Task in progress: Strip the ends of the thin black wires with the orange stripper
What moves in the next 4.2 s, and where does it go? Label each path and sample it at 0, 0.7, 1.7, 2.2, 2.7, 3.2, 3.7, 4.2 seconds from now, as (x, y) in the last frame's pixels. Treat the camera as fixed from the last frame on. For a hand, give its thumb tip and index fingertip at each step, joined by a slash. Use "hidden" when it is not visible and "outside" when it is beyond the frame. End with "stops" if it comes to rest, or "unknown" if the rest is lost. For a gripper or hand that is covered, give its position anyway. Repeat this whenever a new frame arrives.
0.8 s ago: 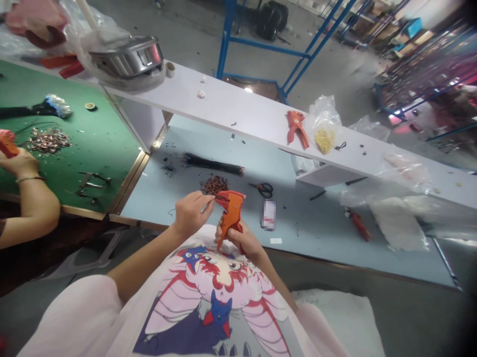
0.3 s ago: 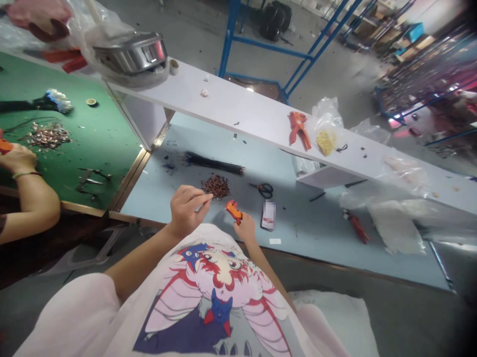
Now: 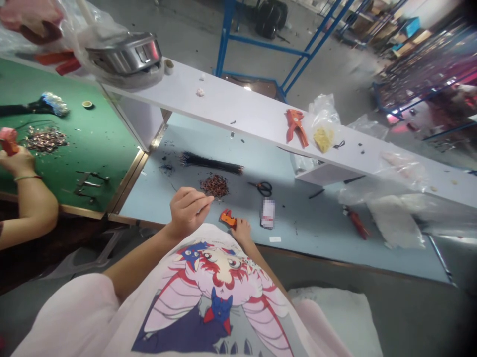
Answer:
thin black wire: (192, 201) (195, 205) (183, 207) (151, 180) (197, 187) (218, 199) (229, 194) (244, 193)
left hand: (210, 202)/(214, 201) (218, 208)/(223, 207) (200, 211)/(201, 216) (158, 181)/(158, 181) (198, 191)/(198, 191) (216, 202)/(218, 201) (195, 192)/(195, 195) (217, 204)/(216, 205)
right hand: (232, 228)/(235, 220) (233, 206)/(231, 208) (226, 215)/(224, 219) (279, 202)/(278, 205) (231, 192)/(228, 187) (239, 197)/(235, 199) (264, 191)/(261, 195) (256, 189)/(250, 191)

